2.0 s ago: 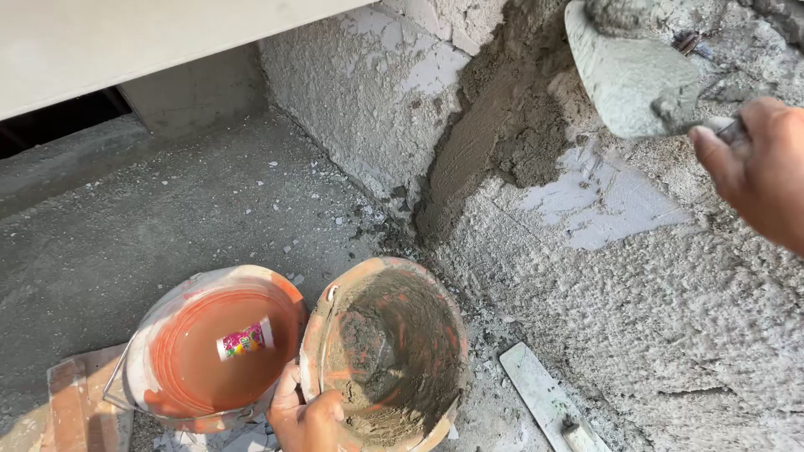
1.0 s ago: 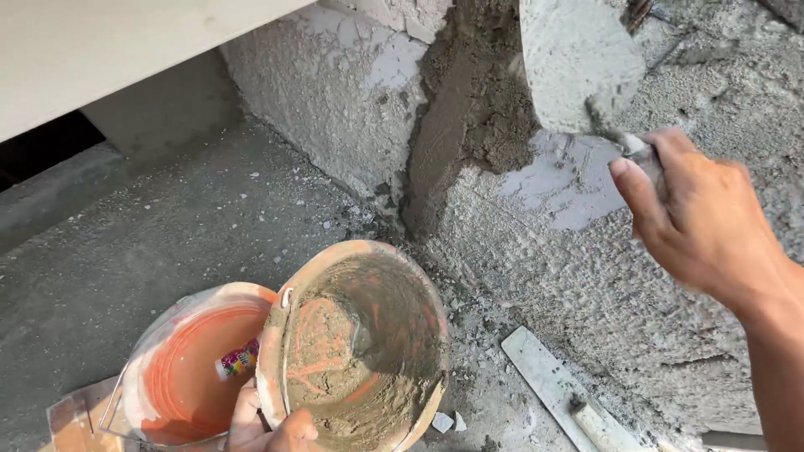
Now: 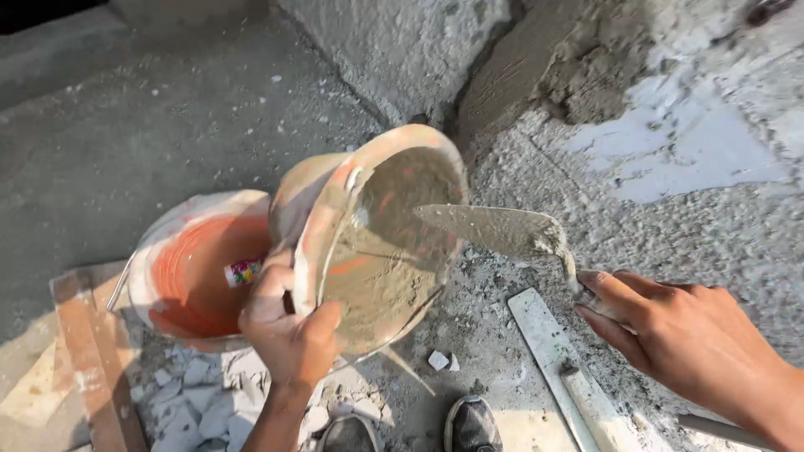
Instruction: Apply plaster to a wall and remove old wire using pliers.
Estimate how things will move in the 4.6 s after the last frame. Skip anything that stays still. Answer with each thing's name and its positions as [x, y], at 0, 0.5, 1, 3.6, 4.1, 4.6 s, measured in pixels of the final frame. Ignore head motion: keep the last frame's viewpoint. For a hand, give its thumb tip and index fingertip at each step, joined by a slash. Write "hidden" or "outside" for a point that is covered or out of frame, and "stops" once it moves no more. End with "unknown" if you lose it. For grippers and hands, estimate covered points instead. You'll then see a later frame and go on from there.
pointed trowel with wooden handle: [543, 241] [430, 255] [414, 310] outside [701, 28] [561, 85]
orange mortar bucket: [371, 241] [401, 253] [389, 260] hidden hidden [395, 298]
left hand: [322, 300]/[302, 290] [374, 320]/[374, 324] [368, 312]/[369, 310] unknown
right hand: [587, 325]/[593, 287] [455, 309]/[457, 267] [456, 341]/[443, 300] outside [777, 60]/[705, 117] [604, 73]/[598, 135]

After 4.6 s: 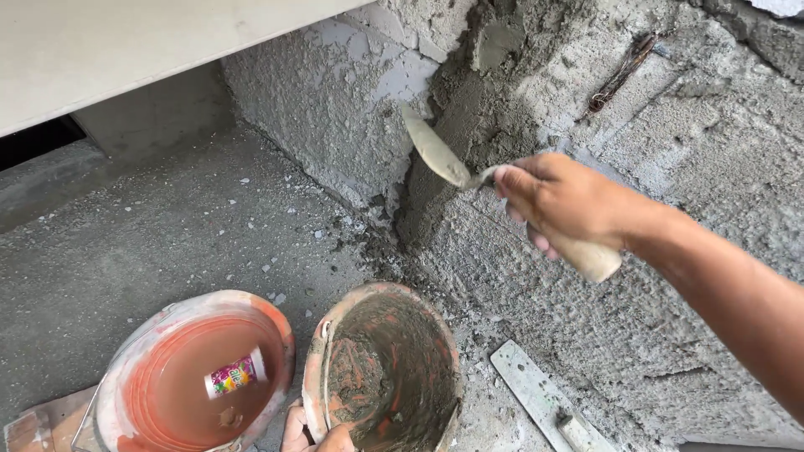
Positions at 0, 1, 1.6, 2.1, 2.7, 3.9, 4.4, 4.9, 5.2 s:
pointed trowel with wooden handle: [475, 180] [645, 119] [614, 283] [436, 397] [426, 369] stops
orange mortar bucket: [382, 373] [392, 370] [399, 373] [434, 372] [455, 302] stops
long white plastering float: [555, 408] [555, 408] [555, 408] [555, 408] outside [426, 130] [451, 87] [460, 77] [451, 91]
left hand: outside/[331, 439] [346, 420]/[340, 391] [347, 421]/[339, 377] [360, 426]/[352, 374] outside [423, 200]/[389, 178] [446, 164]/[413, 135] [451, 167]/[418, 144] [444, 165]/[413, 147]
right hand: [496, 173]/[506, 212] [677, 174]/[706, 166] [674, 298]/[653, 324] [513, 377]/[503, 354] outside [470, 302]/[474, 272] [472, 350]/[463, 337] [479, 375]/[474, 360] [512, 352]/[509, 334]

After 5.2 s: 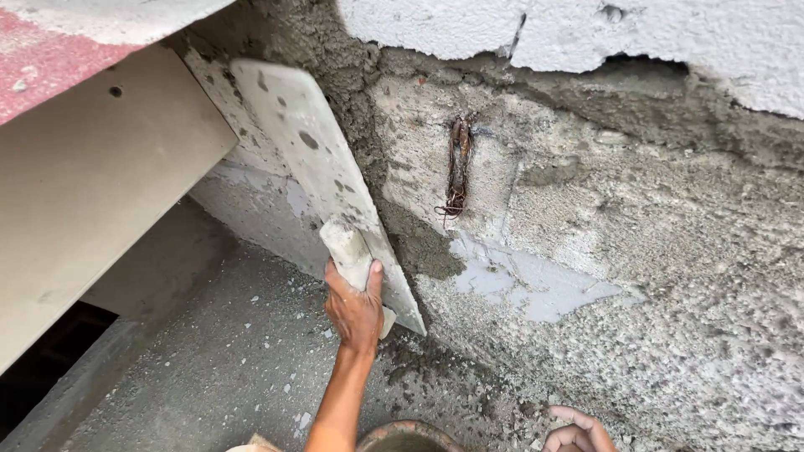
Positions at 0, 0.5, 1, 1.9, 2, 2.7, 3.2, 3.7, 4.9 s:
long white plastering float: [337, 201] [358, 173] [363, 187] [354, 205] [369, 237] [367, 198] [340, 207] [346, 235] [273, 313]
left hand: [380, 264]/[340, 256] [394, 259]/[330, 234] [400, 271]/[340, 245] [391, 276]/[336, 252] [397, 285]/[348, 262] [402, 279]/[343, 249] [386, 273]/[328, 247] [383, 287]/[331, 260] [330, 363]/[276, 348]
right hand: [557, 433]/[552, 404] [590, 448]/[578, 423] outside/[603, 434] outside/[623, 437] outside/[625, 435] outside/[614, 428] outside/[608, 435] [625, 448]/[609, 423] [325, 139]/[272, 82]

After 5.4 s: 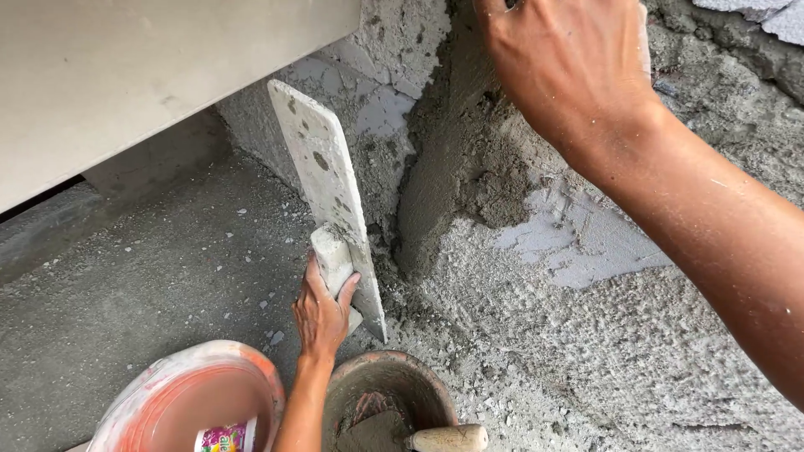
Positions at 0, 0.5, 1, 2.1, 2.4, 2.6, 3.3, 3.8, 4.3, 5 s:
pointed trowel with wooden handle: [410, 441] [410, 441] [418, 414] [431, 429] outside outside [463, 446] [471, 409] [475, 437] [473, 430]
orange mortar bucket: [387, 408] [387, 408] [387, 408] [372, 438] [410, 439] outside [452, 409] [457, 398] [459, 408] [459, 389]
long white plastering float: [333, 207] [329, 227] [337, 287] [220, 372] stops
left hand: [357, 279]/[311, 252] [351, 280]/[303, 255] [324, 285]/[271, 268] outside outside outside [428, 394]/[451, 361] [450, 380]/[470, 349] [444, 399]/[456, 364] [436, 427]/[460, 388]

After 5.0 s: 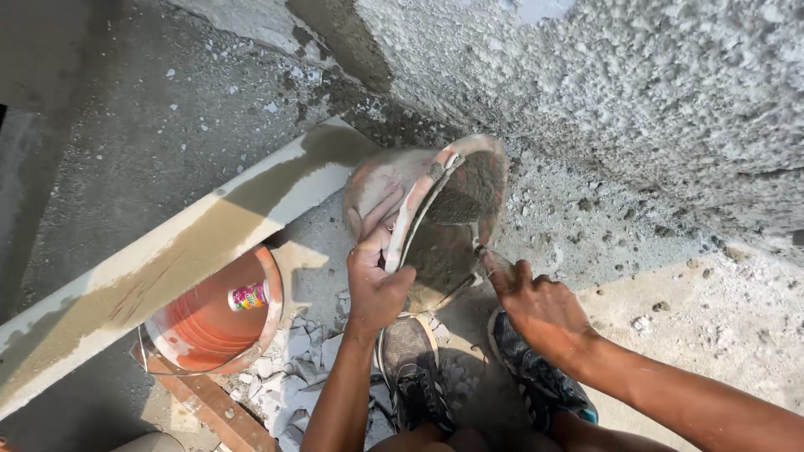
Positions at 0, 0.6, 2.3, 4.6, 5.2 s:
pointed trowel with wooden handle: [471, 249] [479, 253] hidden [508, 240] [438, 239]
orange mortar bucket: [427, 220] [407, 189] [376, 227] [405, 224] [399, 221]
left hand: [404, 266]/[419, 221] [395, 297]/[372, 320] [311, 301]/[294, 260] [339, 288]/[326, 257] [352, 288]/[330, 284]
right hand: [549, 289]/[493, 251] [507, 285]/[512, 253] unknown

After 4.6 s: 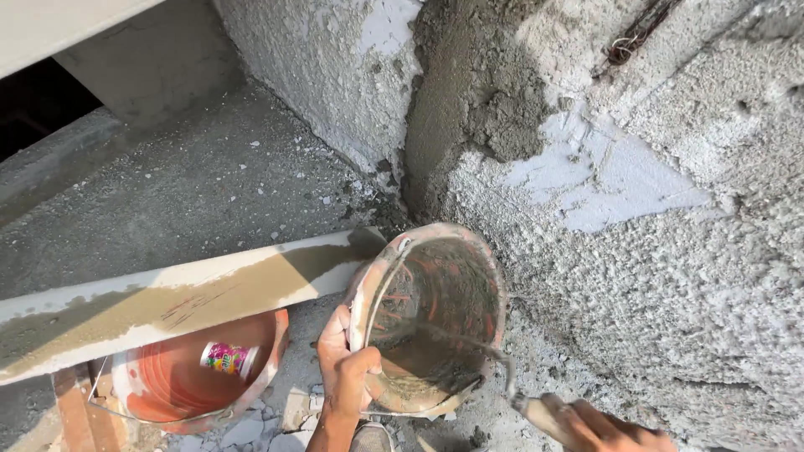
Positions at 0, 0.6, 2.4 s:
pointed trowel with wooden handle: [500, 360] [448, 341] [528, 233]
orange mortar bucket: [427, 320] [431, 313] [390, 380]
left hand: [372, 356]/[370, 326] [386, 358]/[372, 348] [333, 438]/[334, 381]
right hand: [559, 427]/[530, 393] [518, 407]/[479, 362] [589, 336]/[587, 296]

